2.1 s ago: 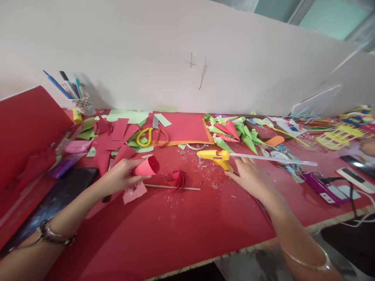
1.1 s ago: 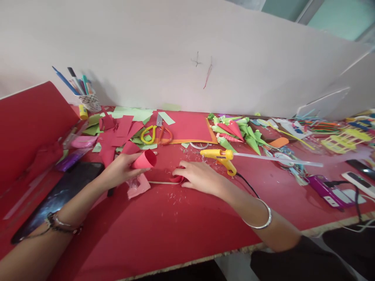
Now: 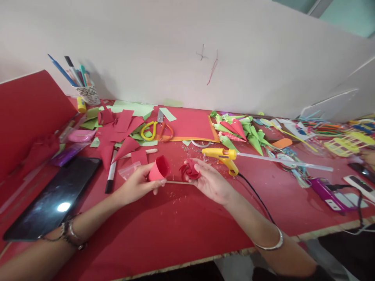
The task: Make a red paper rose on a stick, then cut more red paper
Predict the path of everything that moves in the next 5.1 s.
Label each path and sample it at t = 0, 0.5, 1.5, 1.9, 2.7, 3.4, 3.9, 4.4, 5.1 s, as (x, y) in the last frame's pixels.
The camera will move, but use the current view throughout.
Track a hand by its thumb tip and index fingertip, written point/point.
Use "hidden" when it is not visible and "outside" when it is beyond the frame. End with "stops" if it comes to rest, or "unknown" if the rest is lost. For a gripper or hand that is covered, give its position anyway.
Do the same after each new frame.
red paper cone: (158, 169) (159, 169) (166, 173) (162, 174) (165, 178) (166, 172) stops
rolled red paper rose bud: (190, 169) (188, 176) (185, 178) (182, 179) (183, 176) stops
left hand: (167, 180)/(160, 184) (169, 179)/(162, 184) (173, 184)/(172, 181) (175, 184)/(169, 182) (176, 186)/(177, 177) (171, 177)/(168, 183) (172, 179)/(171, 180) stops
right hand: (194, 165)/(189, 162) (189, 169)/(185, 166) (185, 178)/(181, 171) (184, 175)/(180, 173) (189, 169)/(182, 174) (190, 170)/(182, 177) (188, 171)/(182, 176) (197, 171)/(191, 161) (185, 183)/(187, 169)

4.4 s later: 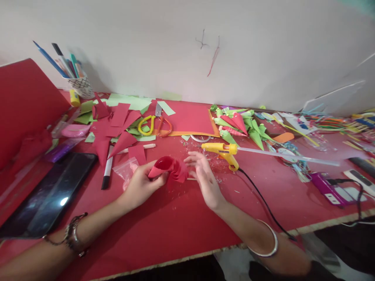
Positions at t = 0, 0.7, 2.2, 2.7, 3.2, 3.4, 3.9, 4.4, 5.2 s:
rolled red paper rose bud: (179, 172) (180, 170) (179, 171) (177, 174) (180, 174) (179, 172) (181, 171) (181, 173) (190, 167)
left hand: (166, 173)/(167, 176) (168, 173)/(168, 176) (172, 175)/(170, 178) (170, 171)/(164, 177) (172, 173)/(166, 181) (172, 175)/(168, 180) (173, 176)/(167, 184) (173, 173)/(170, 181) (173, 175)/(171, 182)
right hand: (196, 166)/(189, 156) (183, 179)/(186, 164) (186, 175)/(179, 176) (174, 190)/(170, 176) (177, 188)/(172, 179) (181, 181)/(175, 176) (182, 180)/(178, 178) (178, 186)/(177, 179) (197, 158)/(194, 159)

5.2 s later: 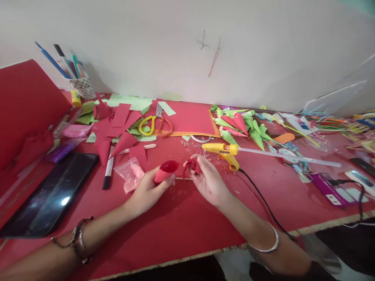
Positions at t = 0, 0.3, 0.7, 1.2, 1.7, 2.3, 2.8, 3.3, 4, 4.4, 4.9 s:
red paper cone: (166, 171) (168, 171) (164, 170) (164, 168) (164, 168) (159, 166) (159, 165) (169, 174) (175, 178) (176, 181) (173, 187)
rolled red paper rose bud: (191, 167) (187, 170) (183, 172) (182, 174) (182, 173) (180, 174) (182, 173) (191, 166) (194, 169) (194, 172) (188, 177)
left hand: (174, 175)/(172, 182) (177, 177)/(177, 170) (177, 177)/(175, 170) (177, 176)/(177, 175) (177, 174)/(177, 173) (173, 171)/(174, 172) (171, 170)/(170, 174) (175, 178)/(177, 178) (172, 186)/(174, 184) (175, 188)/(176, 183) (184, 197)/(180, 183)
right hand: (197, 158)/(195, 160) (192, 163)/(189, 161) (189, 165)/(185, 161) (187, 167)/(180, 167) (187, 168)/(180, 166) (184, 171)/(179, 167) (186, 170)/(185, 161) (195, 164)/(193, 159) (190, 171)/(192, 163) (188, 174)/(190, 167) (185, 179)/(183, 176)

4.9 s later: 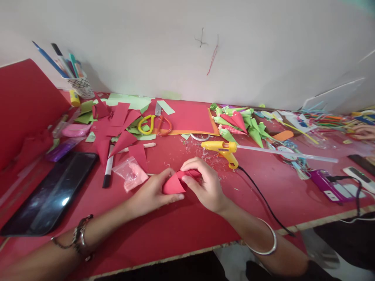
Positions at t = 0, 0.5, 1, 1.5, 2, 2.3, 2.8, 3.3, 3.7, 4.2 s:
red paper cone: (173, 185) (172, 183) (170, 181) (169, 182) (166, 180) (169, 177) (169, 176) (171, 175) (169, 181) (169, 181)
rolled red paper rose bud: (187, 175) (183, 180) (185, 178) (179, 179) (176, 179) (179, 177) (179, 175) (181, 172) (180, 176) (179, 176)
left hand: (183, 194)/(179, 181) (183, 191)/(179, 187) (180, 188)/(176, 180) (178, 188)/(171, 187) (170, 183)/(165, 184) (176, 184)/(174, 176) (170, 182)/(174, 174) (174, 182)/(174, 174) (176, 189)/(176, 179) (178, 189)/(175, 186)
right hand: (184, 176)/(183, 174) (186, 178)/(179, 180) (187, 187)/(182, 169) (187, 179)/(185, 179) (185, 181)/(183, 182) (187, 183)/(185, 178) (185, 183)/(182, 180) (185, 179)/(182, 179) (184, 186)/(181, 186) (183, 182)/(181, 186)

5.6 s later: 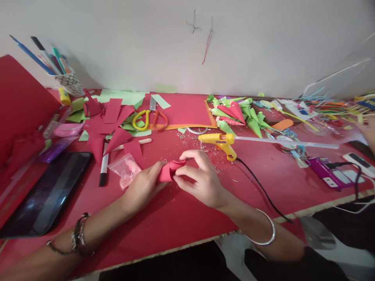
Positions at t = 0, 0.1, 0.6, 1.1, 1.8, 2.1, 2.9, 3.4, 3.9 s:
left hand: (168, 177)/(168, 169) (168, 177)/(168, 169) (170, 177)/(170, 169) (174, 182)/(173, 176) (169, 176)/(172, 172) (171, 178)/(172, 167) (167, 174)/(164, 175) (163, 172)/(159, 178) (160, 170)/(156, 179)
right hand: (178, 174)/(176, 178) (179, 172)/(178, 177) (185, 169)/(178, 164) (184, 173)/(175, 173) (181, 171)/(177, 170) (181, 172)/(176, 175) (179, 177)/(174, 176) (176, 181)/(170, 180) (177, 181)/(170, 181)

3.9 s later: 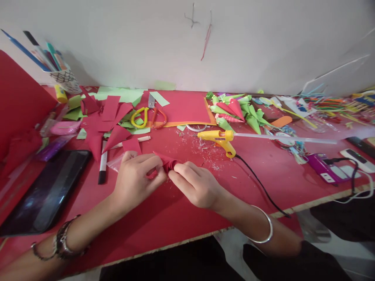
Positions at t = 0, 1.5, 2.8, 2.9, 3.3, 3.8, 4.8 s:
red paper cone: (166, 163) (161, 173) (164, 191) (163, 193) (168, 183) (181, 164) (177, 164)
rolled red paper rose bud: (171, 165) (165, 173) (165, 189) (163, 191) (168, 180) (186, 145) (173, 152)
left hand: (159, 167)/(155, 176) (171, 181)/(164, 179) (175, 186)/(183, 180) (175, 184)/(185, 180) (176, 190)/(176, 190) (170, 177)/(164, 178) (160, 167)/(169, 160)
right hand: (177, 177)/(170, 178) (177, 181)/(168, 174) (164, 194)/(158, 171) (164, 194)/(157, 177) (164, 201)/(162, 180) (178, 168)/(170, 170) (174, 169)/(170, 164)

